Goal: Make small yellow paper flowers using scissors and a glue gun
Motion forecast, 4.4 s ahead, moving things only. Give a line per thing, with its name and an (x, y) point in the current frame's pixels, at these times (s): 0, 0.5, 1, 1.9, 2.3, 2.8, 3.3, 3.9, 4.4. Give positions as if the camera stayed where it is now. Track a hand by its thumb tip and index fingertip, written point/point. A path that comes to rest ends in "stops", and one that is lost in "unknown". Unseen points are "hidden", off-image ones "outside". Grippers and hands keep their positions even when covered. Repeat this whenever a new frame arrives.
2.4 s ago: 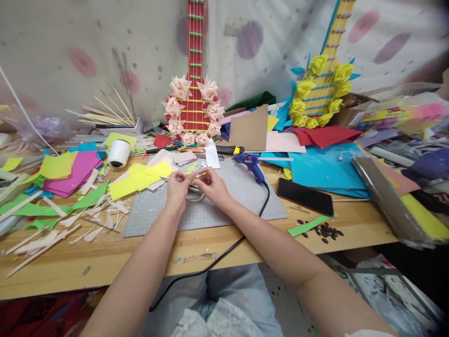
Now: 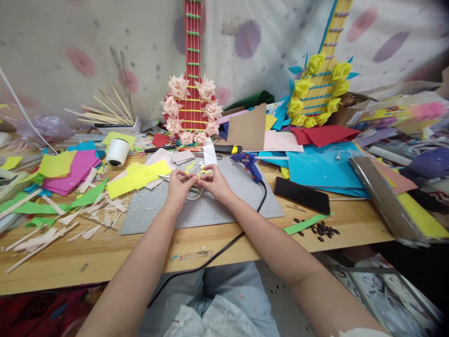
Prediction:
yellow paper strip: hidden hidden hidden hidden hidden hidden hidden (199, 171) (217, 177)
thin white stem with yellow tip: (201, 174) (208, 168) hidden hidden hidden hidden hidden hidden hidden
left hand: (200, 176)/(184, 173) (194, 169)/(179, 167) (209, 172)/(209, 157) (170, 166)/(170, 164) (161, 161)/(153, 163) (146, 166)/(140, 166) unknown
right hand: (196, 181)/(205, 171) (204, 175)/(211, 165) (225, 161)/(224, 175) (215, 169)/(211, 175) (213, 171)/(213, 179) (214, 173)/(210, 175) (214, 178)/(211, 175) (211, 168)/(209, 167) (214, 174)/(215, 169)

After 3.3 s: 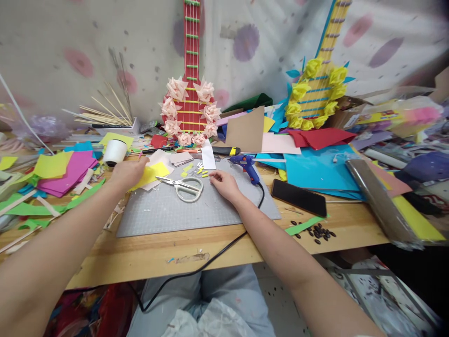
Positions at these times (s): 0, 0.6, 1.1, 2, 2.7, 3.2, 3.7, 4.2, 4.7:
blue hot glue gun: (246, 164) (246, 164) (246, 164) (246, 164) (246, 164) (246, 164) (244, 163) (229, 164) (215, 173)
yellow paper strip: hidden (196, 174) (215, 180) (219, 177) (214, 179) (214, 185) stops
right hand: (212, 180)/(208, 176) (209, 170)/(206, 169) (212, 176)/(213, 171) (217, 173)/(216, 171) (216, 177)/(216, 179) (226, 180)/(227, 177) (238, 170)/(243, 169) (222, 168)/(222, 170) (209, 179)/(210, 178)

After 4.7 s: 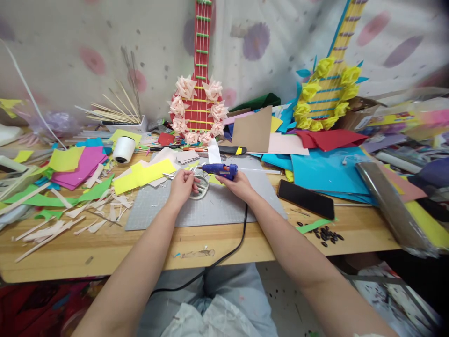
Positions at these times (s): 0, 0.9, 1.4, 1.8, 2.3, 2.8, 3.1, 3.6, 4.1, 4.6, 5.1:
blue hot glue gun: (222, 171) (219, 173) (219, 173) (221, 172) (223, 170) (251, 161) stops
yellow paper strip: (218, 182) (218, 182) (218, 182) (218, 182) (218, 182) (218, 182) (218, 182) (220, 181) (223, 178) (217, 162) (205, 169)
thin white stem with yellow tip: (193, 169) (193, 170) (193, 170) (194, 169) (194, 169) (194, 170) (194, 170) (194, 168) (195, 168) (201, 174) (194, 169)
left hand: (194, 174)/(193, 174) (194, 174)/(193, 175) (194, 174)/(193, 175) (194, 174)/(193, 175) (195, 175)/(193, 175) (195, 174)/(193, 175) (193, 172)/(192, 174) (194, 172)/(191, 173) (194, 172)/(192, 173) (207, 177)/(203, 178) (195, 174)/(193, 174)
right hand: (216, 176)/(217, 176) (214, 180)/(215, 179) (214, 179)/(215, 178) (215, 178)/(216, 176) (217, 175)/(218, 175) (244, 164)/(248, 165) (246, 172)/(255, 168) (219, 183)/(220, 180) (216, 173)/(220, 166) (214, 157)/(222, 153) (213, 162)/(219, 154)

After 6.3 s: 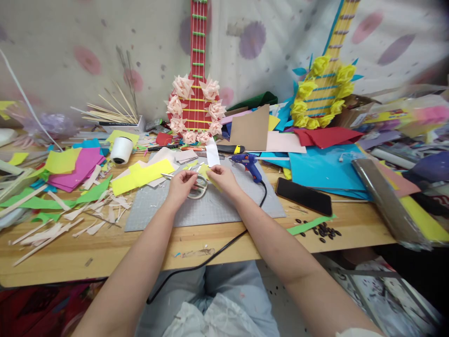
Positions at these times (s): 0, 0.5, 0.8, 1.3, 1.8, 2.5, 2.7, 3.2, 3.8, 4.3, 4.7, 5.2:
yellow paper strip: (210, 177) (209, 177) (208, 177) (209, 177) (211, 180) (213, 183) (213, 183) (212, 184) (210, 186) (211, 186) stops
left hand: (198, 175)/(197, 175) (196, 176)/(195, 175) (194, 177)/(195, 176) (194, 176)/(195, 176) (195, 177)/(195, 176) (196, 177)/(198, 177) (197, 177)/(198, 177) (201, 175)/(196, 169) (199, 174)/(192, 167) (193, 169)/(187, 165) (203, 176)/(200, 173) (206, 176)/(201, 171)

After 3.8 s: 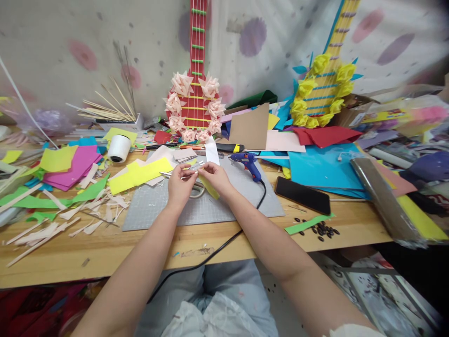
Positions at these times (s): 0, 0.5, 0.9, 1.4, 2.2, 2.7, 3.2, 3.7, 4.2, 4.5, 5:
yellow paper strip: (209, 185) (211, 185) (213, 185) (211, 182) (210, 175) (208, 170) (212, 170) (212, 171) (213, 161) (215, 162) (205, 167)
left hand: (198, 173)/(191, 166) (192, 168)/(186, 164) (202, 175)/(199, 172) (205, 175)/(200, 170) (207, 173)/(198, 167) (206, 173)/(202, 168) (207, 172)/(198, 167) (209, 175)/(198, 169) (203, 166)/(199, 165) stops
right hand: (198, 170)/(200, 171) (199, 170)/(202, 171) (200, 174)/(201, 175) (201, 171)/(201, 171) (204, 170)/(205, 166) (207, 171)/(207, 163) (211, 174)/(211, 165) (212, 175)/(211, 166) (207, 165)/(206, 159) (205, 164)/(208, 159) (198, 174)/(205, 164)

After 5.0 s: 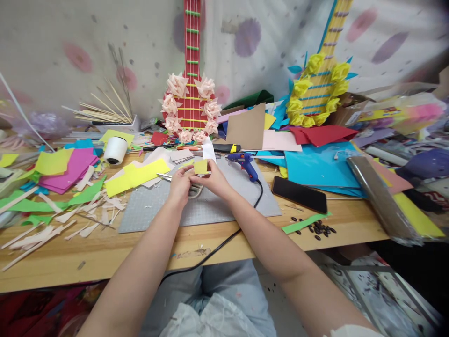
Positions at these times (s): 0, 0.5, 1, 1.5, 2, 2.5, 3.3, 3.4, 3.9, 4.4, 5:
yellow paper strip: (201, 168) (214, 166) (217, 165) (213, 165) (212, 165) (212, 166) (209, 160) (212, 161) (212, 166) (211, 168) (209, 163)
left hand: (198, 170)/(194, 166) (199, 168)/(196, 164) (200, 168)/(196, 165) (198, 170)/(191, 168) (198, 169)/(188, 169) (199, 170)/(185, 171) (197, 168)/(190, 167) (198, 169)/(193, 166) (199, 171)/(188, 171) (197, 170)/(183, 171) (197, 170)/(182, 172)
right hand: (194, 175)/(201, 165) (204, 164)/(205, 166) (200, 167)/(204, 166) (200, 172)/(201, 167) (200, 173)/(200, 168) (198, 176)/(202, 166) (195, 175)/(202, 166) (197, 175)/(202, 166) (202, 166)/(200, 167) (201, 167)/(200, 166) (197, 173)/(198, 169)

